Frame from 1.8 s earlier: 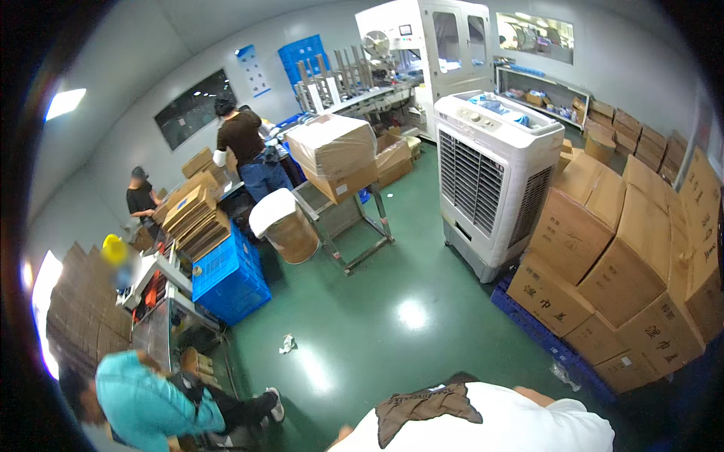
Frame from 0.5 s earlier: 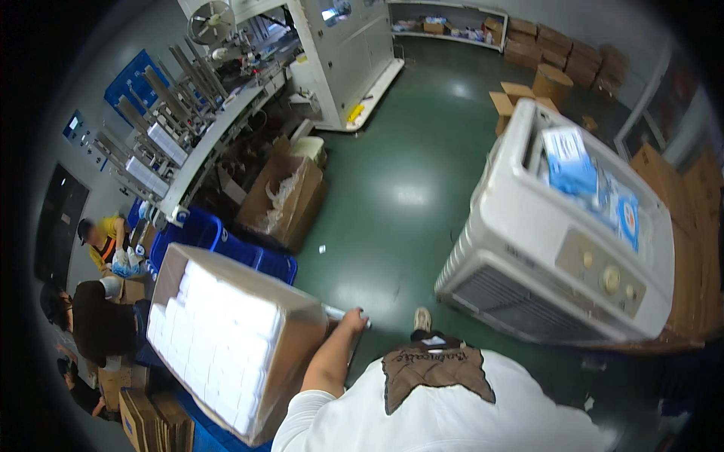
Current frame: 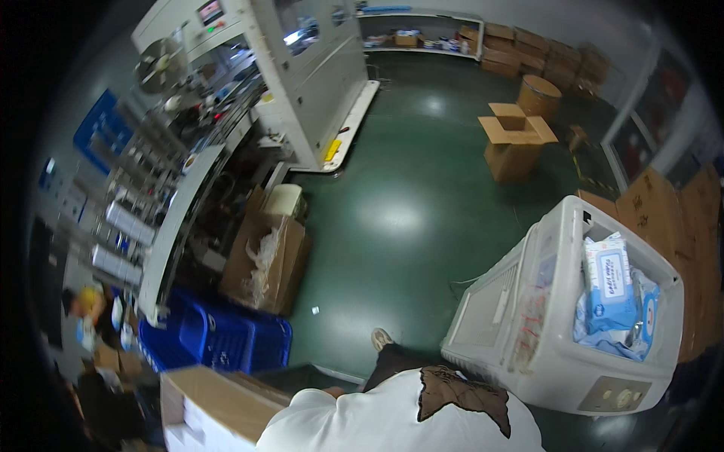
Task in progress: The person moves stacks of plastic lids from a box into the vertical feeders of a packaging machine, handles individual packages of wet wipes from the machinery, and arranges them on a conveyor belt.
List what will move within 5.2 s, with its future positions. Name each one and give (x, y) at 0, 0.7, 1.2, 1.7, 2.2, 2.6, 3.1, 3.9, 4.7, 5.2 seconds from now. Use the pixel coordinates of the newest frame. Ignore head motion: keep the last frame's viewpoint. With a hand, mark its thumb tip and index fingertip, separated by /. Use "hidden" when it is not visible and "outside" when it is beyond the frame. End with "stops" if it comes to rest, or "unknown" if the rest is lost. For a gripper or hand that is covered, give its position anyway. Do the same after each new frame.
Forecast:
stack of white plastic lids: hidden hidden (197, 444) (216, 434) (147, 359) (142, 265) (144, 255) (63, 173) (102, 203) (104, 204)
left hand: (349, 395)/(343, 389) (323, 323)/(320, 322) (220, 358)/(211, 361) (213, 425)/(209, 443) (135, 365)/(141, 361) (164, 290)/(176, 286) (156, 260)/(151, 260) (187, 326)/(179, 322) (208, 293)/(207, 296) (169, 356)/(167, 361)
right hand: (441, 278)/(440, 279) (403, 244)/(404, 245) (287, 219)/(288, 219) (244, 312)/(240, 315) (169, 334)/(167, 345) (142, 256)/(139, 271) (156, 261)/(138, 245) (72, 179)/(55, 170) (109, 202)/(93, 201) (142, 239)/(127, 242)

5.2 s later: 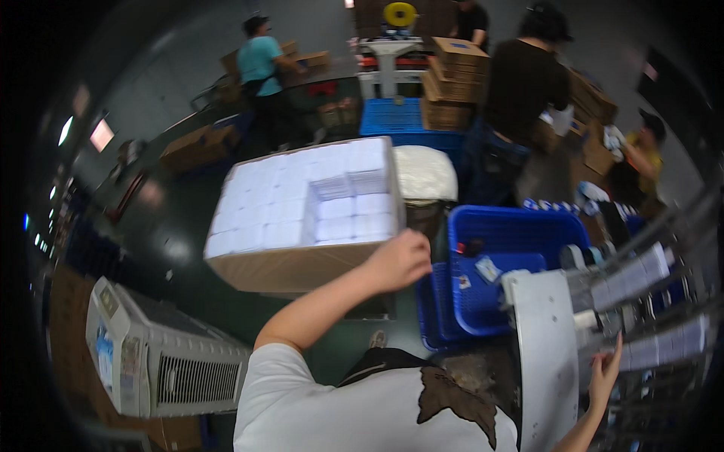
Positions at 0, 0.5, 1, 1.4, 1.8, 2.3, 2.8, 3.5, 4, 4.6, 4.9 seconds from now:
stack of white plastic lids: (368, 181) (376, 182) (378, 198) (462, 286) (554, 333) (561, 332) (556, 348) (573, 318) (572, 279) hidden (676, 234)
left hand: (425, 270)/(421, 263) (374, 179)/(365, 164) (367, 204)/(382, 164) (444, 252)/(458, 291) (476, 262)/(492, 262) unknown
right hand: (599, 356)/(621, 330) (472, 314)/(475, 285) (423, 289)/(436, 261) (481, 295)/(464, 256) (541, 353)/(578, 305) (544, 350)/(597, 317) (539, 372)/(567, 324) (561, 332)/(596, 287) (561, 292)/(603, 259) unknown

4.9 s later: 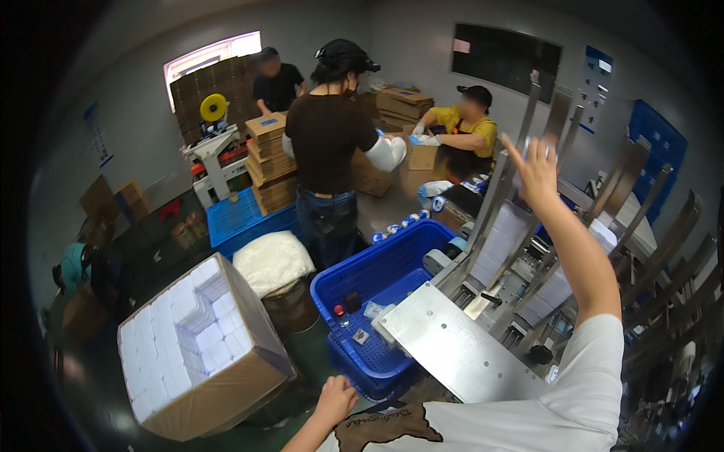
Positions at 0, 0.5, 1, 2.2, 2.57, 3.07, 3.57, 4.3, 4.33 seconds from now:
stack of white plastic lids: (525, 181) (525, 197) stops
stack of white plastic lids: (191, 313) (191, 313) (196, 314) (473, 356) (482, 338) (653, 112) (610, 212) hidden hidden
left hand: (356, 400)/(353, 396) (358, 375)/(354, 367) (198, 313)/(186, 305) (429, 378)/(431, 368) (460, 378)/(459, 372) (407, 382)/(406, 375) (390, 398)/(385, 394) (203, 275)/(202, 269) (201, 273)/(201, 268)
right hand: (529, 182)/(506, 135) (514, 217)/(513, 178) (407, 317)/(397, 288) (466, 378)/(480, 323) (480, 342)/(507, 305) (639, 133)/(661, 86) (601, 232)/(596, 173) (490, 307)/(485, 271) (477, 312)/(468, 278)

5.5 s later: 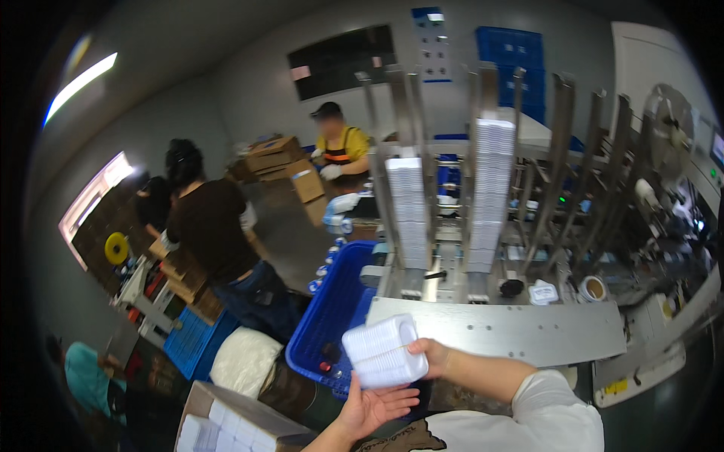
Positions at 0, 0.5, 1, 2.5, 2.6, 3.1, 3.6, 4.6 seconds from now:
stack of white plastic lids: (385, 353) (411, 329) (382, 129) hidden hidden hidden (402, 150) (402, 150)
stack of white plastic lids: hidden hidden hidden (177, 444) (177, 444) (216, 444) (328, 410) (441, 307)
left hand: (362, 372)/(404, 377) (410, 360)/(407, 354) (385, 384)/(381, 375) (297, 412)/(287, 400) (226, 406)/(220, 398) (244, 450)/(213, 423) (306, 391)/(351, 382) (430, 354)/(423, 348)
right hand: (411, 349)/(371, 338) (413, 353)/(412, 292) (372, 161)/(422, 88) (433, 387)/(432, 382) (464, 381)/(462, 371) (422, 413)/(414, 405) (361, 392)/(341, 379) (438, 329)/(442, 273)

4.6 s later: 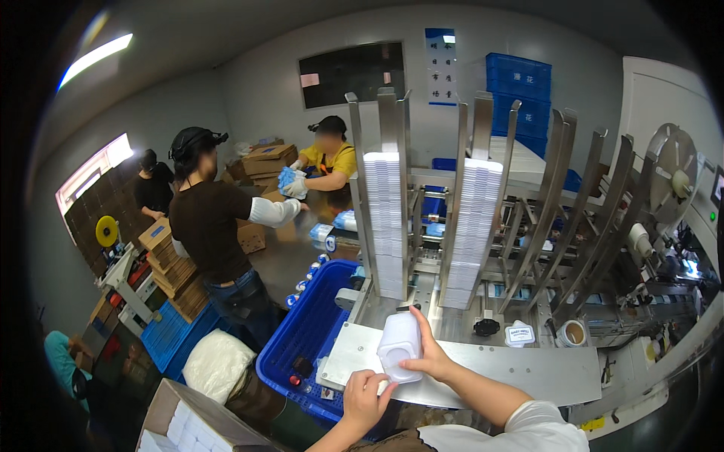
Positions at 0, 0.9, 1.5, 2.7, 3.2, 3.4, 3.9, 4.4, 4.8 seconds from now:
stack of white plastic lids: (400, 347) (483, 62) (478, 150) hidden hidden hidden (485, 146) stops
stack of white plastic lids: hidden hidden hidden outside outside outside outside (378, 434) (438, 355)
left hand: (391, 387)/(384, 380) (359, 416)/(356, 411) (369, 434)/(366, 432) outside outside outside outside (354, 399)/(377, 396) (387, 390)/(385, 390)
right hand: (400, 365)/(412, 308) (486, 87)/(477, 30) (490, 165)/(453, 96) outside outside outside outside/(198, 442) (395, 439)/(369, 426) (432, 380)/(446, 327)

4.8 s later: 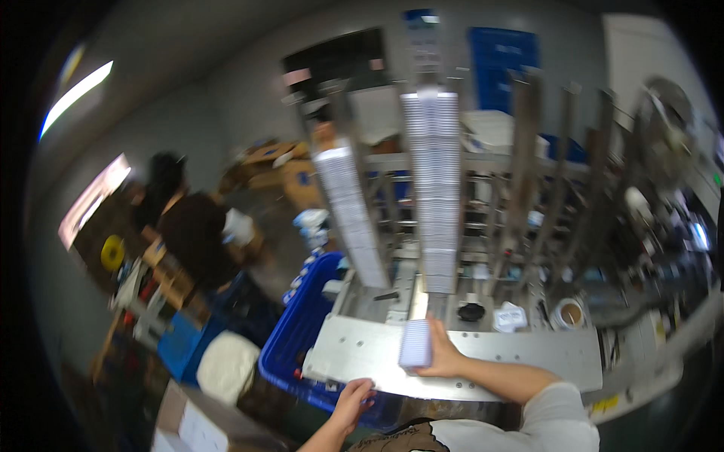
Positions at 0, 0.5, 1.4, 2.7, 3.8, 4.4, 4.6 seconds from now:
stack of white plastic lids: (416, 345) (373, 351) (298, 74) hidden (323, 145) stops
stack of white plastic lids: hidden hidden hidden outside hidden (394, 396) (440, 359)
left hand: (368, 383)/(370, 382) (357, 379)/(354, 370) (352, 365)/(348, 362) outside/(238, 451) outside/(263, 427) (394, 401)/(424, 403) (401, 399)/(410, 401)
right hand: (414, 371)/(424, 315) (364, 373)/(363, 311) (326, 77)/(270, 61) (433, 410)/(435, 396) outside (432, 409)/(391, 396) (443, 384)/(445, 316)

